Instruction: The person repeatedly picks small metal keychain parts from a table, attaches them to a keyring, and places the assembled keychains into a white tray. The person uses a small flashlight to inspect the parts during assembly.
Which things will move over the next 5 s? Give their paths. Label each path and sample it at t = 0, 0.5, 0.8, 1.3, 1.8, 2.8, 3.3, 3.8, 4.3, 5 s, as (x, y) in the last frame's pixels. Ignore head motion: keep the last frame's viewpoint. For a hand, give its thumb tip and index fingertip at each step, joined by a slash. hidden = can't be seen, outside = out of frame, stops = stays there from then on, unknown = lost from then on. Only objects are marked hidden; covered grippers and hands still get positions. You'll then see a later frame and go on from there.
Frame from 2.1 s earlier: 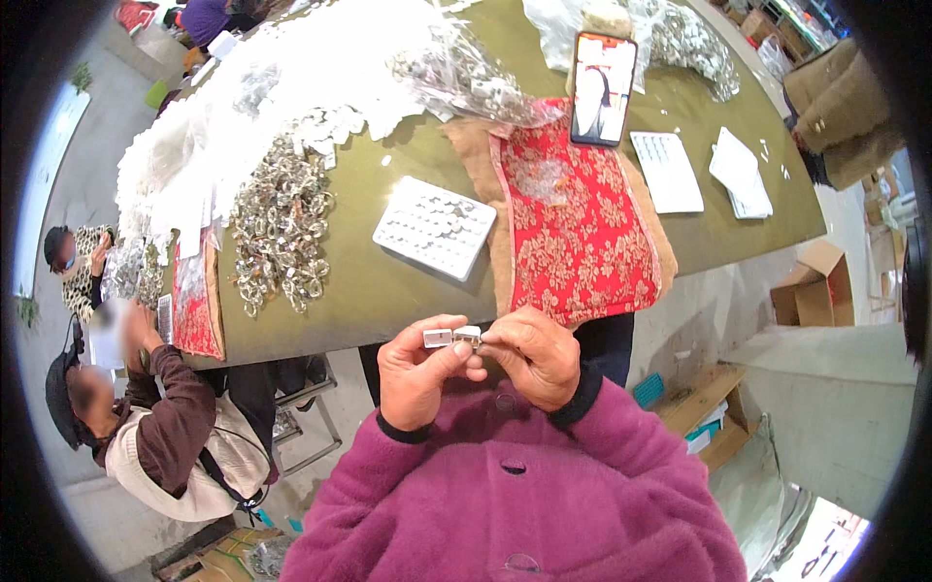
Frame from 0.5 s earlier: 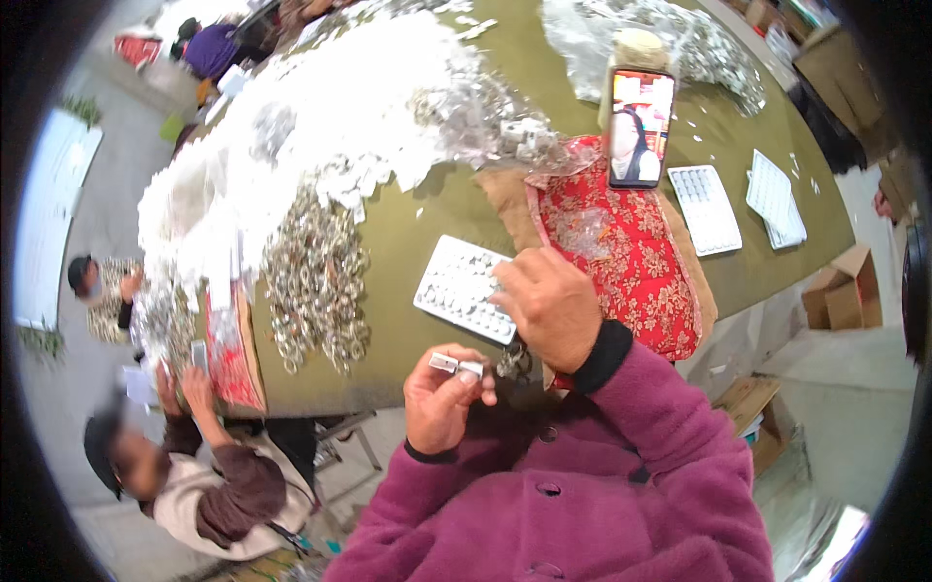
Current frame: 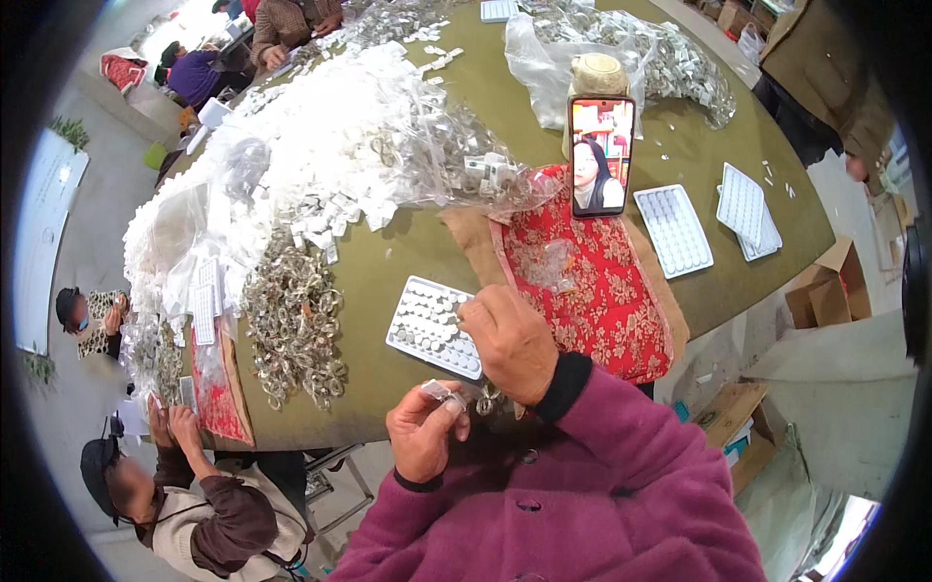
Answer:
white battery case with LED wire string: (446, 394) (458, 412) (483, 416) (478, 420) (429, 395) (466, 413) (484, 439) (505, 439) (521, 443) (529, 409)
left hand: (453, 403)/(454, 385) (464, 419)/(468, 412) (489, 430)/(477, 408) (487, 437)/(481, 416) (436, 411)/(437, 391) (474, 429)/(472, 412) (499, 454)/(489, 428) (488, 445)/(486, 429) (522, 445)/(520, 426) (519, 418)/(506, 392)
right hand: (468, 327)/(467, 314) (497, 409)/(497, 403) (497, 422)/(500, 419) (501, 429)/(501, 423) (455, 349)/(450, 339) (487, 419)/(499, 421) (501, 445)/(498, 459) (518, 433)/(511, 449) (526, 446)/(526, 449) (592, 316)/(593, 305)

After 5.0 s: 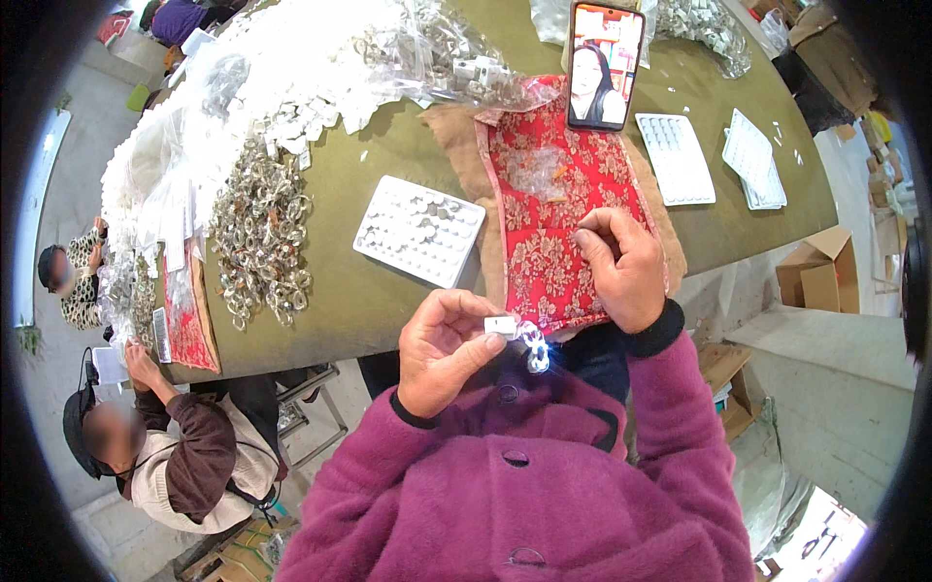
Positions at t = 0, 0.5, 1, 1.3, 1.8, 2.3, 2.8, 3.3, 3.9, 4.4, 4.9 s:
white battery case with LED wire string: (507, 329) (518, 325) (513, 318) (502, 331) (469, 355) (318, 210) hidden hidden hidden hidden hidden
coiled LED wire string: hidden hidden hidden hidden hidden hidden hidden hidden (251, 278) (313, 304) (406, 338)
left hand: (495, 339)/(482, 308) (505, 322)/(509, 298) (497, 315)/(508, 288) (482, 328)/(498, 301) (453, 346)/(464, 331) (299, 205)/(307, 186) (269, 271)/(256, 262) (283, 314)/(266, 299) (264, 273)/(245, 267) (295, 281)/(278, 278) (399, 339)/(387, 337)
right hand: (582, 234)/(584, 223) (585, 237)/(586, 232) (538, 303)/(543, 296) (521, 326)/(524, 316) (485, 350)/(482, 340) (486, 267)/(488, 258) (495, 275)/(495, 266) (496, 272)/(496, 262) (491, 270)/(493, 260) (481, 271)/(482, 253) (424, 338)/(423, 324)

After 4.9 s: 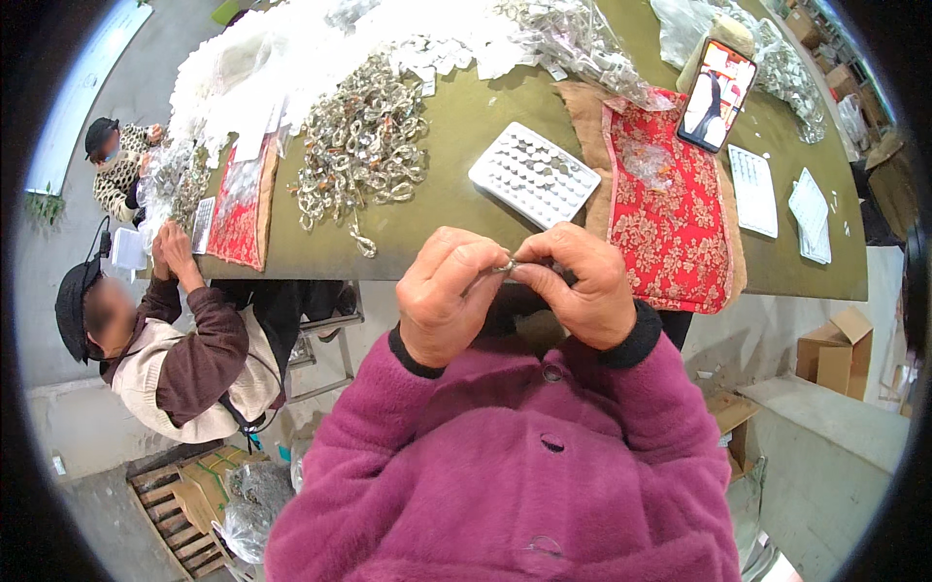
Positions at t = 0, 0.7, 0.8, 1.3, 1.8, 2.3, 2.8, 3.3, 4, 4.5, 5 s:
coiled LED wire string: (507, 266) (578, 300) (576, 296) (591, 248) (591, 251) (550, 282) (525, 324) (548, 329) (552, 321) (584, 323) (583, 319)
small white hinged battery case: hidden hidden hidden hidden hidden (507, 287) (503, 318) (498, 316) (514, 317) (521, 298) (523, 298)
left hand: (498, 267)/(496, 257) (519, 305)/(525, 300) (518, 303)/(524, 296) (466, 125)/(477, 93) (393, 77)/(390, 65) (519, 304)/(516, 268) (514, 331)/(513, 299) (510, 331)/(508, 296) (529, 330)/(523, 293) (531, 310)/(532, 284) (540, 311)/(536, 280)
right hand: (522, 273)/(526, 258) (560, 314)/(560, 307) (557, 307)/(555, 295) (596, 257)/(601, 244) (593, 258)/(602, 246) (557, 294)/(565, 278) (534, 331)/(534, 316) (543, 329)/(543, 322) (552, 317)/(550, 318) (549, 316)/(558, 303) (557, 310)/(565, 299)

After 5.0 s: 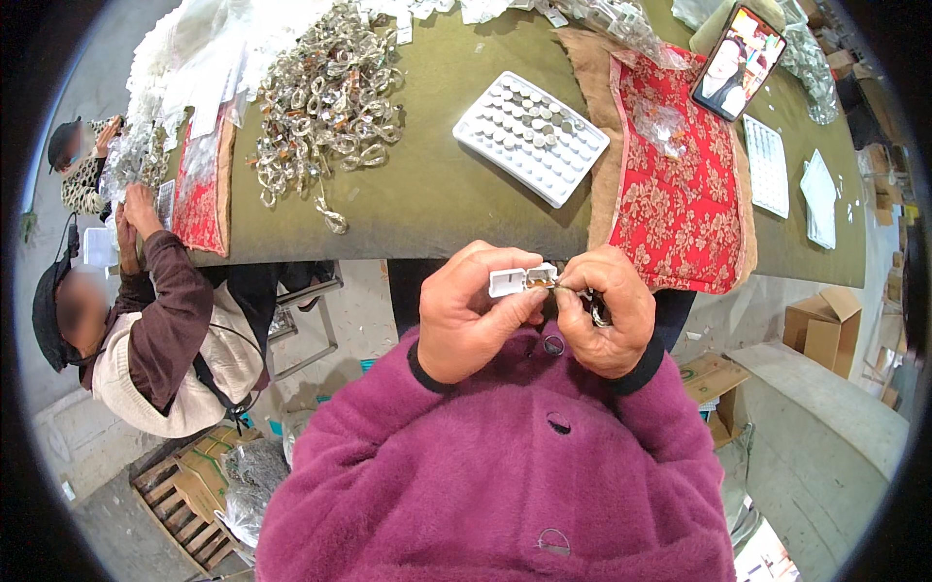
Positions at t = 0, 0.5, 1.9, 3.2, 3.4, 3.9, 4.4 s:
coiled LED wire string: (590, 303) (570, 280) (538, 261) (557, 299) (557, 285) (541, 217) (557, 284)
small white hinged battery case: (521, 279) (530, 259) (511, 218) (532, 240) (535, 224) (499, 187) (527, 231)
left hand: (540, 294)/(537, 259) (546, 282)/(544, 244) (524, 248)/(519, 202) (534, 280)/(545, 243) (529, 257)/(543, 230) (505, 210)/(514, 184) (530, 261)/(532, 218)
right hand: (559, 291)/(569, 281) (572, 269)/(567, 267) (538, 227)/(539, 236) (567, 278)/(559, 257) (559, 258)/(550, 239) (565, 159)/(565, 150) (546, 249)/(546, 262)

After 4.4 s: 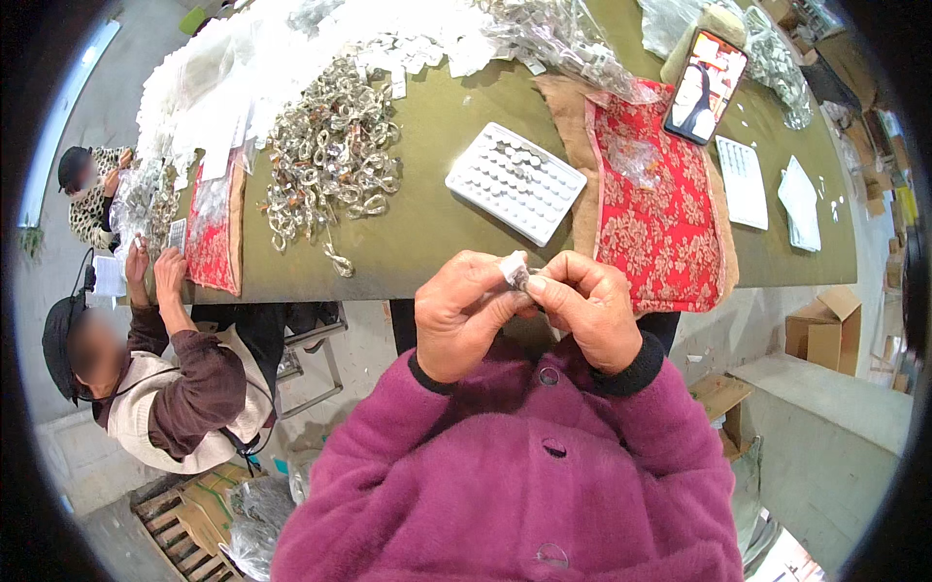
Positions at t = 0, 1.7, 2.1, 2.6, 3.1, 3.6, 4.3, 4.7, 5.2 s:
coiled LED wire string: (545, 316) hidden (573, 320) (543, 331) (544, 326) (524, 336) (511, 332) (441, 115) hidden
small white hinged battery case: (515, 269) (573, 315) (557, 295) (561, 290) (574, 291) (565, 305) (524, 304) (447, 63) hidden
left hand: (520, 297)/(519, 258) (568, 323)/(576, 297) (552, 306)/(549, 288) (553, 293)/(550, 267) (557, 284)/(570, 264) (555, 303)/(560, 284) (520, 300)/(523, 288) (448, 57)/(452, 40) (304, 225)/(286, 218)
right hand: (533, 285)/(534, 296) (584, 319)/(585, 320) (669, 223)/(674, 216) (641, 237)/(647, 232) (593, 295)/(595, 286) (580, 309)/(583, 299) (544, 305)/(545, 295) (585, 255)/(591, 239) (591, 259)/(598, 249)

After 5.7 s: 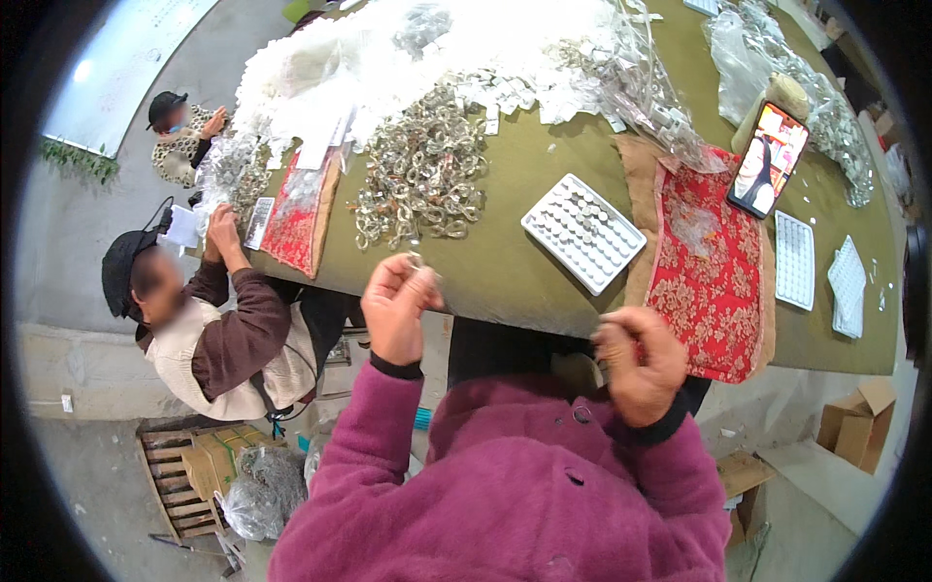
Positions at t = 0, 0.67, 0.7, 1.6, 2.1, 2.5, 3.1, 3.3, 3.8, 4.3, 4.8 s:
coiled LED wire string: (417, 263) (529, 325) (533, 328) (566, 361) (626, 306) (628, 314) (602, 322) (578, 341) (561, 347) (567, 341) (590, 336)
small white hinged battery case: hidden hidden hidden hidden hidden hidden (557, 326) (551, 335) (542, 344) (547, 331) (567, 346)
left hand: (422, 272)/(412, 263) (528, 339)/(523, 308) (527, 340)/(526, 312) (558, 372)/(565, 357) (495, 127)/(491, 113) (490, 118)/(482, 113) (544, 322)/(552, 303) (560, 352)/(562, 316) (550, 357)/(554, 331) (560, 348)/(565, 316) (572, 347)/(582, 322)
right hand: (603, 326)/(608, 311) (552, 333)/(553, 326) (553, 336)/(554, 329) (575, 373)/(572, 358) (631, 314)/(635, 303) (633, 321)/(637, 310) (614, 332)/(616, 323) (583, 351)/(589, 336) (566, 358)/(568, 345) (583, 348)/(579, 336) (590, 344)/(601, 335)

